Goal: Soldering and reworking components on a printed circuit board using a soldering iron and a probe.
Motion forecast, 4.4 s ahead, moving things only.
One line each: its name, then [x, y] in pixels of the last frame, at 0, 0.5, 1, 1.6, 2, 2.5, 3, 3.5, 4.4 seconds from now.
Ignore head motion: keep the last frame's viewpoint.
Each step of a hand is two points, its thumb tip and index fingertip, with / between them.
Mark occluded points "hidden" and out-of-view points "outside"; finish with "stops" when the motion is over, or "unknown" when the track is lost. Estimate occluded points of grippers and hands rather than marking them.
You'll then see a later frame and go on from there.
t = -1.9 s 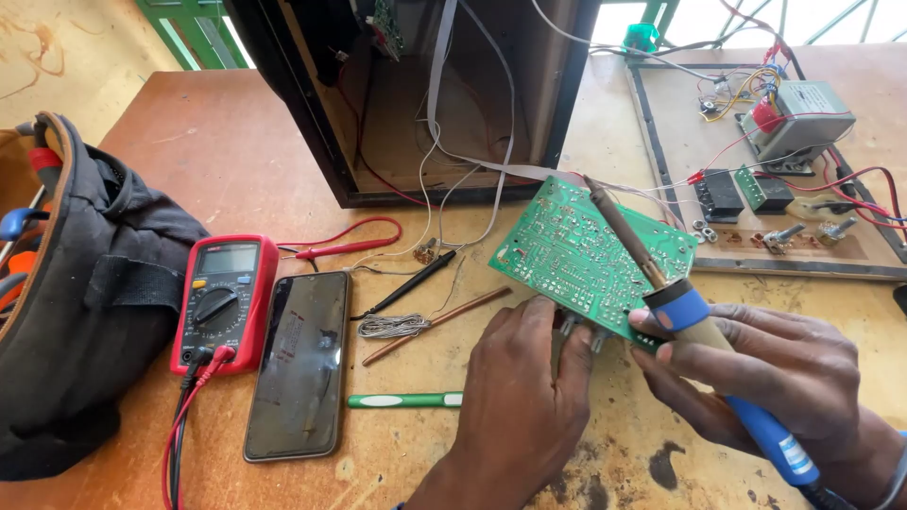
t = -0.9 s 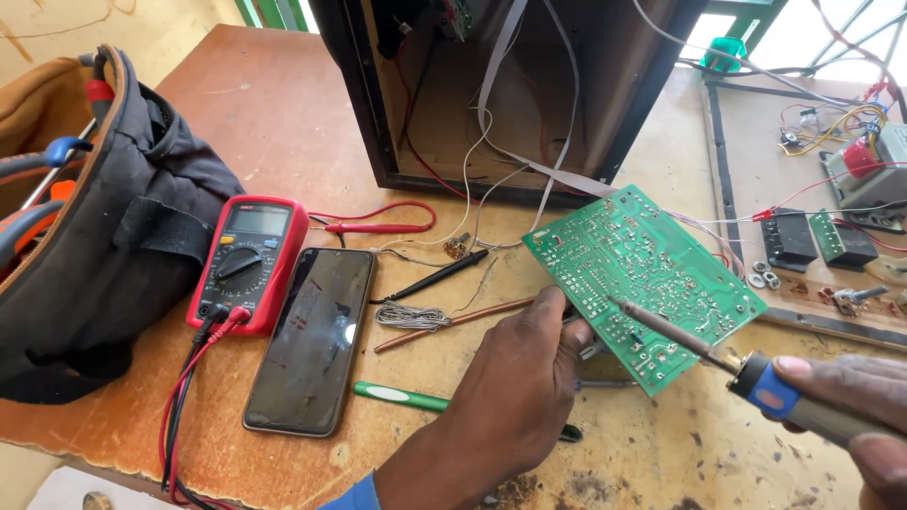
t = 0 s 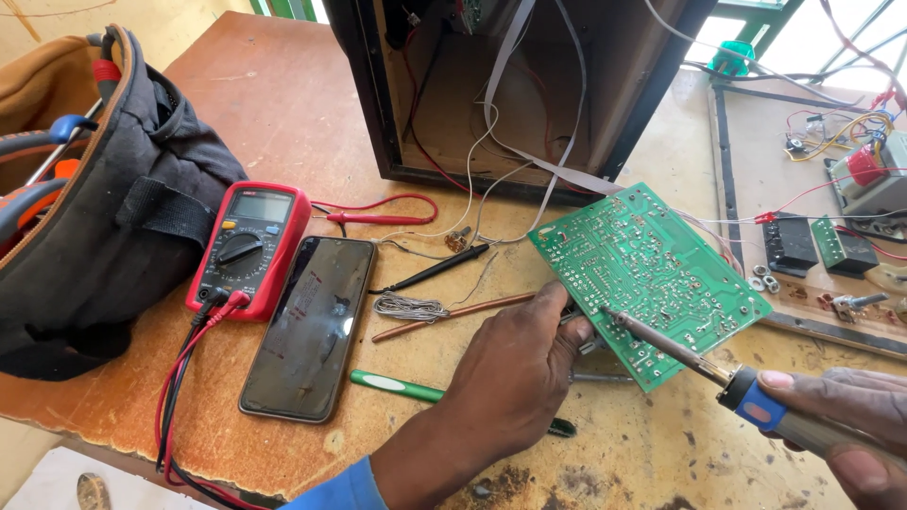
soldering iron with blue and grey handle: [757, 402] [753, 394] [732, 394] [698, 406] [693, 408] [691, 409] [687, 413] [678, 420] [718, 424]
green and white toothbrush: [435, 395] [435, 395] [435, 395] [435, 395] [468, 407] [480, 414] [502, 353] [547, 332] [524, 352]
left hand: [586, 319]/[576, 324] [580, 337]/[571, 322] [572, 335]/[561, 329] [533, 360]/[534, 337] [474, 429]/[495, 393] [491, 422]/[479, 404] [490, 360]/[482, 366] [538, 331]/[534, 341] [510, 354]/[501, 363]
right hand: [834, 434]/[764, 379] [841, 427]/[765, 375] [801, 439]/[743, 371] [743, 458]/[693, 382] [729, 460]/[688, 391] [725, 451]/[688, 409] [716, 464]/[681, 407] [702, 458]/[671, 420] [765, 465]/[723, 416]

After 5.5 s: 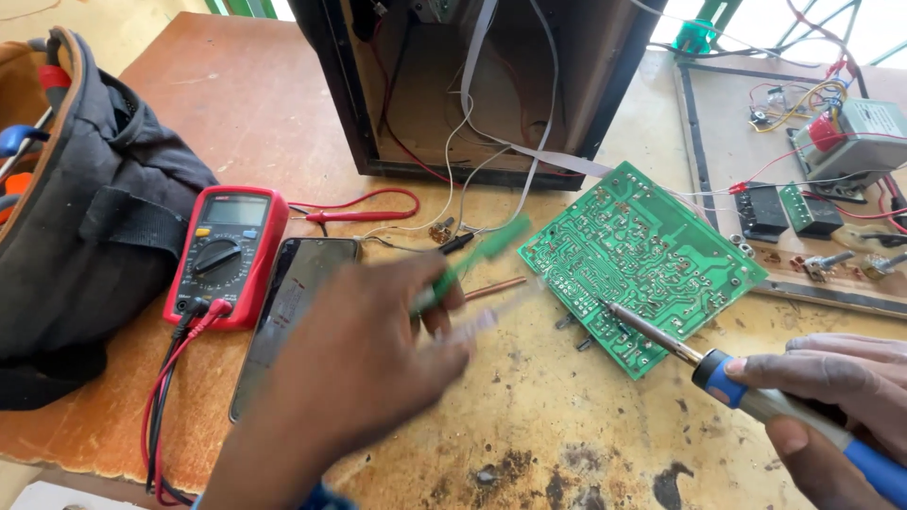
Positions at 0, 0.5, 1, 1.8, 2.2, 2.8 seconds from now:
soldering iron with blue and grey handle: [724, 378] [700, 368] [704, 366] [744, 380] [747, 383] [721, 372]
green and white toothbrush: [451, 276] [479, 202] [530, 270] [524, 346] [508, 352] [521, 319]
clear-handled tester screwdriver: [479, 323] [503, 253] [500, 256] stops
left hand: [462, 342]/[444, 336] [507, 220]/[486, 242] [518, 282]/[516, 292] [505, 350]/[498, 367] [489, 358]/[482, 366] [506, 325]/[500, 339]
right hand: [777, 421]/[729, 367] [742, 403]/[710, 352] [757, 400]/[720, 356] [810, 409]/[756, 366] [813, 412]/[757, 367] [776, 402]/[735, 362]

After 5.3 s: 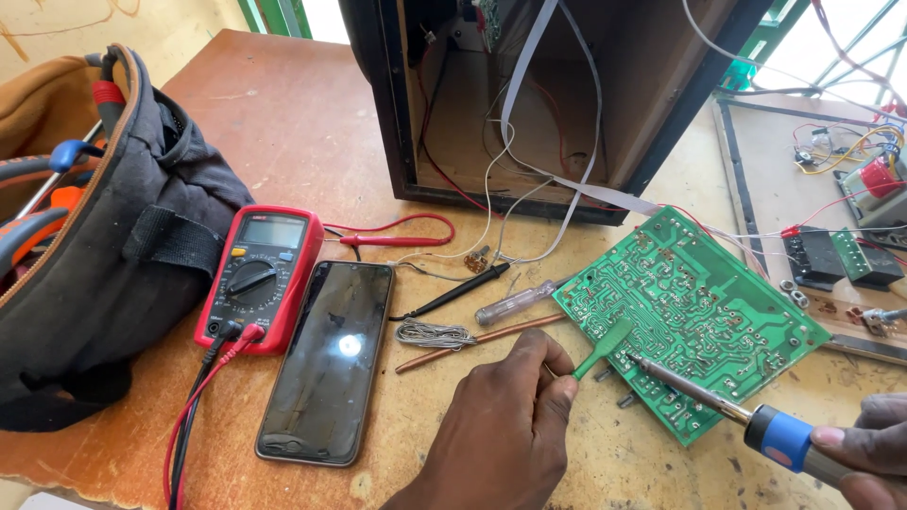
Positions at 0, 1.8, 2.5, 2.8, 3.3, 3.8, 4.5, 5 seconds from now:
soldering iron with blue and grey handle: [781, 438] [793, 425] [761, 443] [761, 441] [754, 445] [748, 448] [792, 442] [762, 442]
green and white toothbrush: [578, 373] [587, 336] [585, 338] [583, 341] [601, 356] [604, 361] [588, 376] [567, 367]
left hand: [563, 383]/[562, 381] [603, 346]/[612, 373] [587, 348]/[611, 366] [588, 350]/[612, 371] [583, 365]/[588, 371] [587, 368]/[576, 372] [569, 392]/[560, 386] [550, 376]/[542, 382]
right hand: [844, 471]/[812, 423] [825, 464]/[808, 406] [782, 474]/[778, 418] [784, 472]/[780, 415] [765, 474]/[766, 431] [755, 471]/[761, 445] [817, 468]/[807, 428] [785, 477]/[779, 423]

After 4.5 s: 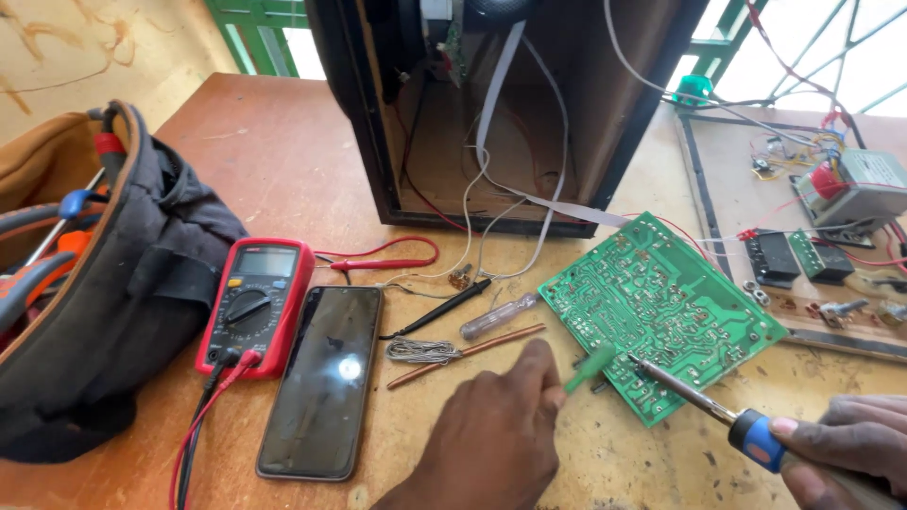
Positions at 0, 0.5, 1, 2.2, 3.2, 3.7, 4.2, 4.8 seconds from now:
soldering iron with blue and grey handle: [761, 439] [734, 441] [735, 441] [725, 445] [756, 457] [752, 452] [727, 441] [715, 442]
green and white toothbrush: [568, 387] [548, 379] [550, 384] [551, 385] [554, 416] [519, 405] [547, 380] [560, 363]
left hand: [552, 403]/[544, 397] [533, 389]/[526, 395] [539, 392]/[530, 392] [538, 395]/[529, 394] [538, 439]/[530, 417] [512, 418]/[494, 415] [540, 392]/[528, 390] [544, 377]/[540, 379]
right hand: [785, 462]/[773, 425] [756, 472]/[748, 422] [764, 472]/[757, 420] [734, 474]/[744, 450] [760, 448]/[782, 455] [758, 481]/[778, 451] [745, 471]/[749, 422] [748, 457]/[733, 440]

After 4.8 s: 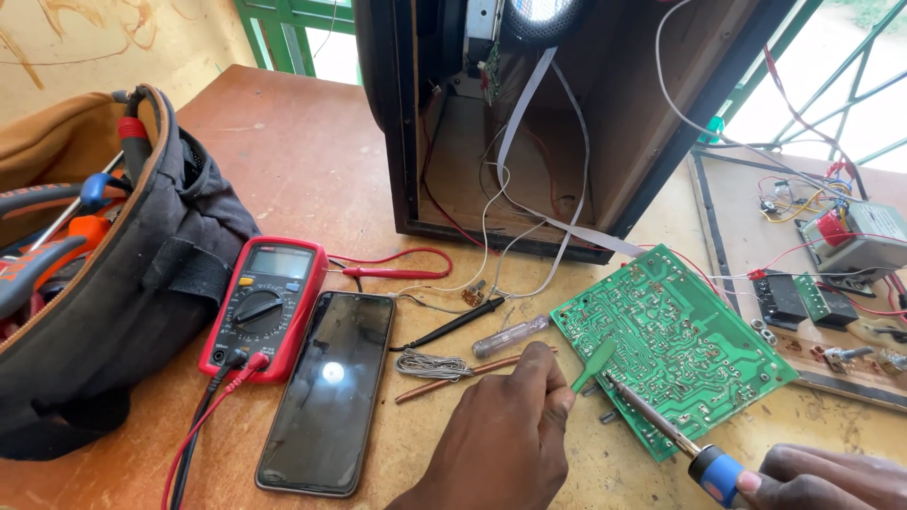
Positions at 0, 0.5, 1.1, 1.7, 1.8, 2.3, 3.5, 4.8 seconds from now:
soldering iron with blue and grey handle: [721, 476] [732, 491] [740, 486] [729, 480] [727, 476] [726, 471] [729, 462] [742, 471]
green and white toothbrush: [575, 387] [577, 417] [537, 416] [558, 407] [558, 407] [555, 409] [559, 405] [545, 420]
left hand: [559, 400]/[554, 402] [558, 432]/[548, 423] [525, 424]/[513, 427] [546, 416]/[533, 420] [546, 418]/[532, 421] [544, 421]/[529, 420] [546, 414]/[536, 414] [533, 429]/[525, 432]
right hand: [753, 493]/[740, 475] [765, 498]/[789, 502] outside/[758, 475] [764, 503]/[746, 475] [763, 503]/[742, 468] [751, 507]/[752, 455] [754, 473]/[768, 485] [757, 509]/[760, 453]

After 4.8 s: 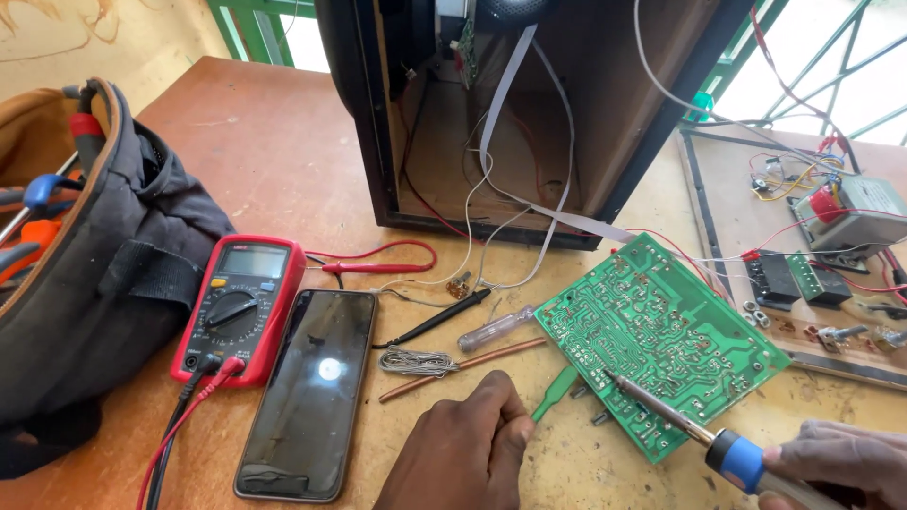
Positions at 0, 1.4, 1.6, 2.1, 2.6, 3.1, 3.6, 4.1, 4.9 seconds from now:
soldering iron with blue and grey handle: [738, 460] [728, 476] [730, 478] [765, 480] [778, 480] [754, 481] [740, 488] [740, 486] [716, 502]
green and white toothbrush: [536, 417] [587, 392] [593, 395] [580, 419] [547, 416] [547, 422] [549, 421] [550, 422] [574, 419]
left hand: [523, 427]/[515, 430] [574, 399]/[568, 401] [578, 409]/[571, 405] [560, 437]/[553, 431] [533, 427]/[527, 430] [536, 430]/[528, 430] [535, 433]/[527, 434] [535, 435]/[527, 434] [558, 429]/[551, 433]
right hand: [754, 498]/[756, 441] [735, 500]/[786, 506] [735, 500]/[788, 505] [781, 498]/[805, 486] outside/[803, 467] [776, 504]/[783, 473] [745, 503]/[792, 509] outside outside

